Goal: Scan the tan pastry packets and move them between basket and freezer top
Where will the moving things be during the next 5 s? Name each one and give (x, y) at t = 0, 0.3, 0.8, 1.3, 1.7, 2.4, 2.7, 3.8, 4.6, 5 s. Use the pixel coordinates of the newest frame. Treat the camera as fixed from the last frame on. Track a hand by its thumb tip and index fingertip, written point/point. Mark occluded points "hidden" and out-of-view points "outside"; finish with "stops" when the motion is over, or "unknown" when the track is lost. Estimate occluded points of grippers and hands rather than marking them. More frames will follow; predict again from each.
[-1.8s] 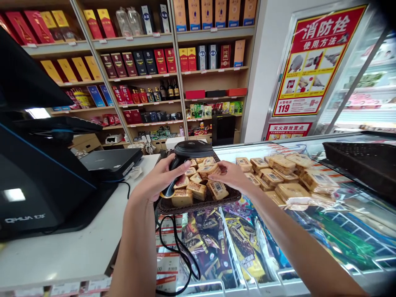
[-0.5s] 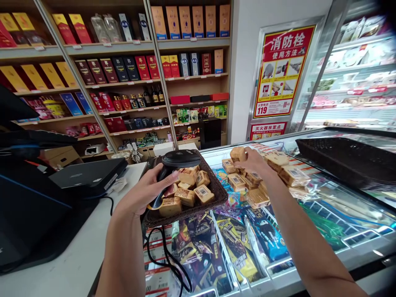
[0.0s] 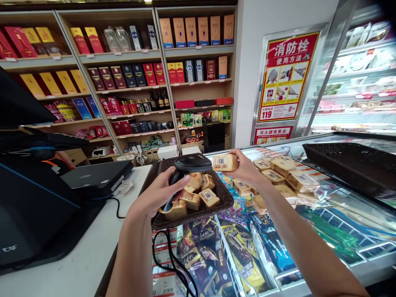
black handheld barcode scanner: (187, 167) (186, 166) (173, 164) (180, 162) (184, 164) (184, 165) (188, 165) (179, 164) (185, 164) (188, 166)
tan pastry packet: (225, 163) (220, 166) (190, 173) hidden hidden hidden hidden hidden hidden hidden
tan pastry packet: (283, 165) (283, 165) (283, 165) (282, 163) (281, 161) (229, 163) (221, 166) (198, 180) stops
tan pastry packet: (303, 181) (303, 181) (303, 181) (303, 181) (303, 181) (303, 181) (303, 181) (303, 181) (296, 177) (293, 175)
left hand: (192, 180)/(185, 183) (191, 178)/(186, 181) (180, 173)/(174, 178) (187, 175)/(176, 181) (191, 174)/(182, 180) (189, 175)/(182, 180) (192, 176)/(184, 182) (185, 173)/(178, 177) (190, 175)/(181, 180) (194, 176)/(185, 180)
right hand: (222, 173)/(228, 158) (218, 177)/(224, 161) (184, 188)/(186, 172) (257, 160)/(263, 153) (276, 166)/(284, 160) (226, 173)/(230, 160) (219, 179)/(223, 164) (205, 187)/(202, 164) (255, 176)/(259, 168) (278, 173)/(281, 165)

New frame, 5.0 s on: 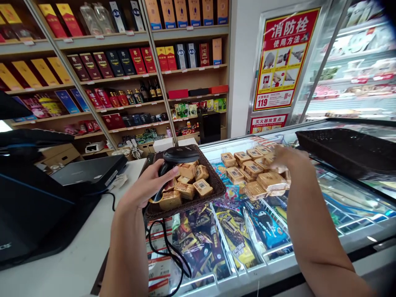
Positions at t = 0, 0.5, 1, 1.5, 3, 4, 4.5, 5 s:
black handheld barcode scanner: (176, 158) (178, 159) (182, 162) (177, 161) (180, 159) (166, 157) (162, 156) (173, 156)
tan pastry packet: (282, 163) (216, 156) (213, 160) (194, 179) stops
tan pastry packet: hidden hidden hidden hidden (231, 147) (210, 162) (198, 156) hidden
left hand: (182, 168)/(174, 173) (185, 169)/(178, 173) (186, 172)/(181, 175) (182, 170)/(175, 174) (184, 169)/(177, 175) (175, 164)/(167, 170) (169, 163)/(163, 170) (179, 165)/(171, 171)
right hand: (268, 162)/(271, 154) (220, 164)/(219, 152) (216, 168)/(216, 156) (208, 174)/(205, 163) (236, 155)/(237, 145) (212, 166)/(215, 159) (194, 158)/(197, 153) (247, 173)/(251, 166)

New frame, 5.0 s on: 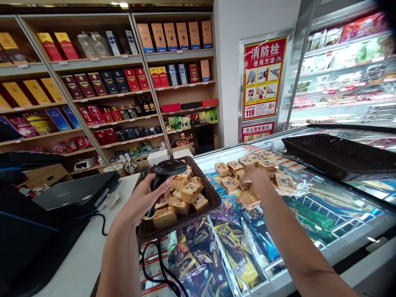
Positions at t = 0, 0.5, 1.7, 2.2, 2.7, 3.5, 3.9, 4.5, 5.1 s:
black handheld barcode scanner: (166, 172) (172, 173) (155, 172) (161, 172) (165, 171) (169, 174) (173, 174) (174, 173) (156, 171)
tan pastry packet: (249, 176) (221, 162) (192, 166) hidden hidden hidden hidden hidden hidden
tan pastry packet: (259, 190) (259, 190) (259, 190) hidden hidden (214, 174) (216, 168) (217, 164) (180, 172)
left hand: (173, 181)/(165, 187) (178, 180)/(169, 188) (161, 180)/(155, 187) (167, 181)/(161, 187) (170, 182)/(163, 188) (173, 184)/(166, 191) (176, 185)/(171, 190) (179, 186)/(174, 191) (162, 179)/(156, 186)
right hand: (242, 182)/(245, 175) (224, 170)/(225, 157) (192, 171)/(198, 162) (231, 170)/(233, 168) unknown

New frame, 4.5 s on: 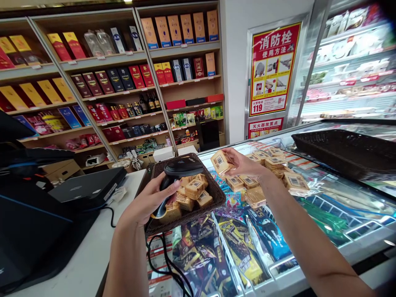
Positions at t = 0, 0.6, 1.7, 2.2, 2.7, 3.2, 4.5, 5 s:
black handheld barcode scanner: (178, 170) (160, 167) (169, 169) (174, 169) (176, 170) (163, 167) (172, 168) (176, 166)
tan pastry packet: (221, 162) (182, 169) hidden hidden hidden hidden hidden hidden
tan pastry packet: (224, 168) (224, 168) (221, 165) (214, 161) (208, 164) (206, 174) hidden hidden
tan pastry packet: hidden (238, 167) (238, 167) (238, 167) (238, 167) (238, 167) (233, 161) (209, 161)
left hand: (182, 183)/(178, 187) (166, 176)/(160, 182) (175, 179)/(168, 184) (180, 181)/(175, 183) (182, 180)/(176, 184) (170, 177)/(163, 183) (178, 178)/(173, 182) (185, 176)/(177, 181)
right hand: (226, 176)/(220, 153) (182, 169)/(191, 157) (222, 170)/(225, 160) (217, 167)/(219, 153) (212, 171)/(213, 155) (209, 177)/(211, 167) (232, 166)/(236, 158) (214, 170)/(213, 153)

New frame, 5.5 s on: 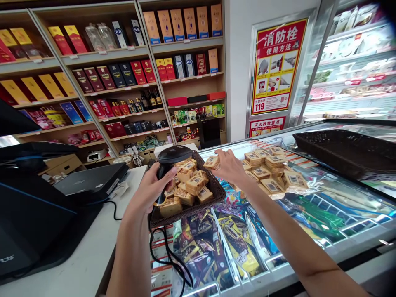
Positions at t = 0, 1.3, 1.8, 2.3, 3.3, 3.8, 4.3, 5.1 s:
black handheld barcode scanner: (171, 158) (173, 163) (173, 164) (181, 166) (172, 164) (175, 164) (173, 163) (169, 163)
tan pastry packet: (295, 179) (282, 176) (204, 165) (208, 165) hidden hidden hidden hidden
tan pastry packet: hidden hidden hidden hidden hidden (256, 158) (227, 151) (207, 166)
left hand: (180, 168)/(171, 173) (182, 174)/(172, 176) (179, 174)/(172, 178) (188, 177)/(182, 177) (180, 175)/(173, 178) (182, 174)/(176, 175) (180, 174)/(173, 177) (175, 173)/(168, 178)
right hand: (214, 169)/(215, 155) (275, 175)/(284, 167) (208, 171)/(214, 159) (210, 172)/(215, 161) (231, 161)/(234, 158) (248, 164)/(253, 157) (229, 159)/(232, 149) (209, 171)/(212, 161)

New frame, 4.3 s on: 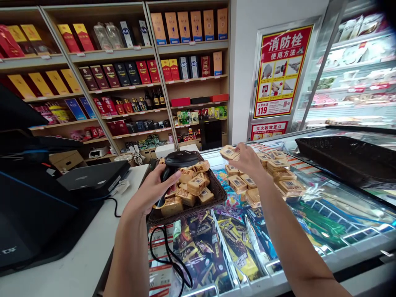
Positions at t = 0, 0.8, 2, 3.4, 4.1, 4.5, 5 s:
black handheld barcode scanner: (178, 163) (173, 162) (175, 161) (163, 162) (166, 163) (179, 164) (171, 162)
tan pastry packet: (230, 153) (210, 167) hidden hidden hidden hidden hidden
tan pastry packet: hidden hidden (233, 182) (199, 172) (197, 185) stops
left hand: (184, 173)/(176, 176) (180, 172)/(172, 176) (181, 172)/(173, 177) (169, 170)/(164, 175) (171, 172)/(166, 176) (186, 173)/(179, 176) (180, 169)/(172, 176)
right hand: (231, 161)/(235, 151) (212, 172)/(214, 163) (232, 195)/(230, 179) (203, 181)/(205, 167) (204, 180)/(205, 176) (231, 168)/(238, 166) (226, 174)/(227, 166)

